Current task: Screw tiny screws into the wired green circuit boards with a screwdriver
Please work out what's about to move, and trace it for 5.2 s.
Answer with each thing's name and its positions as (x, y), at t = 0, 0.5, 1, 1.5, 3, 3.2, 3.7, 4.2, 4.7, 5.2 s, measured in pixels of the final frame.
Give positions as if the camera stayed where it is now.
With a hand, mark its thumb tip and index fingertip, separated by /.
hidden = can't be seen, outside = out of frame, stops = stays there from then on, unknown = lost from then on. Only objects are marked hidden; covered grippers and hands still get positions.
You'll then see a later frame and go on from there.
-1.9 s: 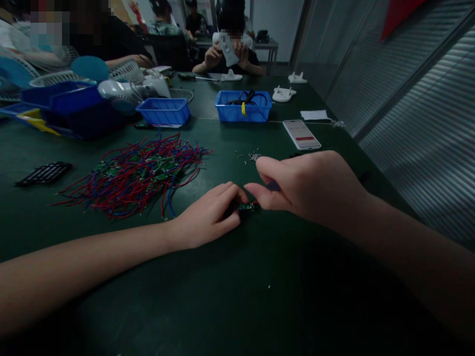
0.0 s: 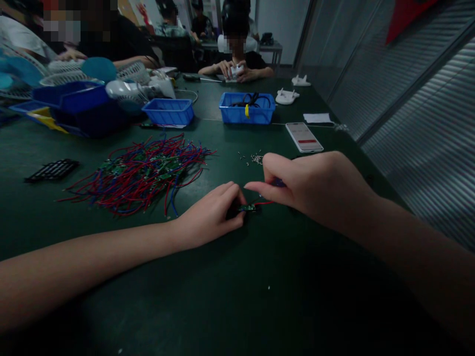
purple-handled screwdriver: (273, 185) (272, 189) (273, 185) (272, 187) (267, 186) (264, 191) (265, 190) (261, 198) (263, 196) (267, 187)
right hand: (255, 187)/(273, 176) (256, 188)/(273, 177) (254, 188)/(274, 175) (257, 188)/(272, 175) (260, 186)/(260, 167) (266, 189)/(254, 169) (264, 186)/(256, 172) (264, 194)/(249, 176) (261, 191)/(251, 170) (266, 181)/(265, 169)

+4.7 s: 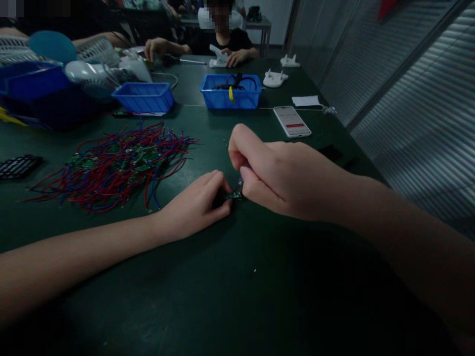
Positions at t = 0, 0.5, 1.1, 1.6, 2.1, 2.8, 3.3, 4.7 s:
purple-handled screwdriver: (242, 181) (247, 172) (243, 175) (244, 178) (245, 177) (241, 176) (238, 180) (242, 177)
right hand: (238, 176)/(229, 155) (244, 165)/(245, 153) (244, 169)/(232, 153) (246, 175)/(230, 154) (241, 173)/(237, 158) (242, 172)/(240, 163) (237, 173)/(236, 164) (241, 174)/(240, 158)

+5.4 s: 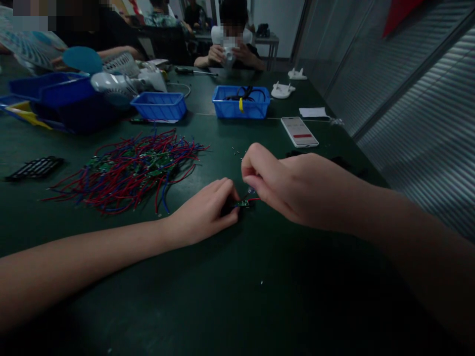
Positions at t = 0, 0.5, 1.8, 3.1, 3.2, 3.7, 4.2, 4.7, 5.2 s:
purple-handled screwdriver: (251, 190) (254, 186) (261, 186) (261, 181) (254, 181) (262, 182) (259, 179) (266, 178) (272, 187)
right hand: (252, 184)/(246, 172) (256, 178)/(248, 169) (239, 189)/(258, 174) (245, 174)/(255, 166) (252, 177)/(247, 168) (244, 181)/(252, 173) (240, 175)/(257, 170) (242, 181)/(264, 168) (249, 192)/(266, 179)

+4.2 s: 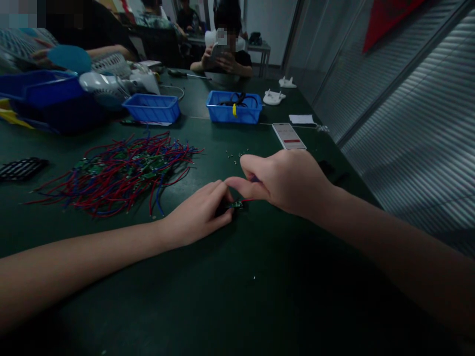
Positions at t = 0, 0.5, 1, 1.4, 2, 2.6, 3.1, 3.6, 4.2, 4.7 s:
purple-handled screwdriver: (252, 181) (259, 180) (264, 188) (256, 189) (262, 190) (260, 187) (250, 180) (258, 179) (312, 203) (310, 210)
right hand: (235, 177)/(251, 173) (237, 183)/(257, 171) (243, 193)/(259, 181) (248, 191)/(251, 184) (246, 190)/(256, 185) (246, 183)/(260, 176) (230, 177)/(245, 169) (235, 181)/(260, 174) (309, 202)/(320, 207) (307, 206)/(317, 212)

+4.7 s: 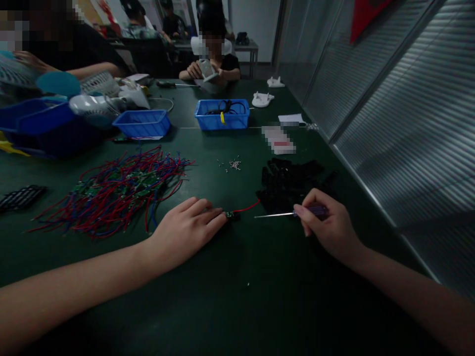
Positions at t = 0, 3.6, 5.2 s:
purple-handled screwdriver: (297, 214) (256, 237) (269, 250)
right hand: (293, 210)/(304, 215) (241, 273)/(226, 273) (245, 274)/(233, 272)

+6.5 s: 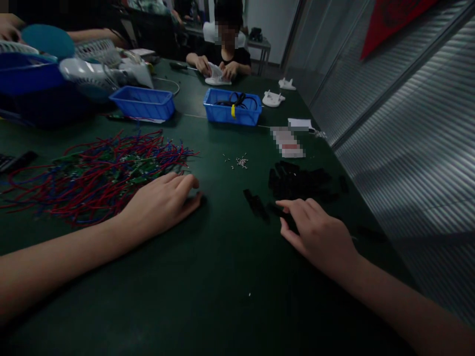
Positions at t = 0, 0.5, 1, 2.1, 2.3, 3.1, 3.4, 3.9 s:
purple-handled screwdriver: (299, 236) (295, 232) hidden (289, 220) stops
black plastic housing: (281, 211) (251, 238) (256, 191) (263, 205) (259, 210) (258, 214) stops
green circuit board with red and blue wires: hidden hidden (151, 178) (157, 180) (161, 184) (166, 181) (169, 183) (172, 179)
left hand: (200, 199)/(193, 189) (166, 184)/(151, 178) (160, 184)/(141, 177) (159, 190)/(150, 179) (161, 193)/(148, 189) (169, 191)/(165, 180) (168, 191)/(169, 166) (173, 184)/(168, 169)
right hand: (286, 219)/(280, 204) (262, 237)/(249, 227) (270, 202)/(268, 192) (261, 212)/(263, 203) (260, 216)/(259, 204) (258, 218)/(256, 208) (257, 220)/(255, 211) (256, 221)/(255, 212)

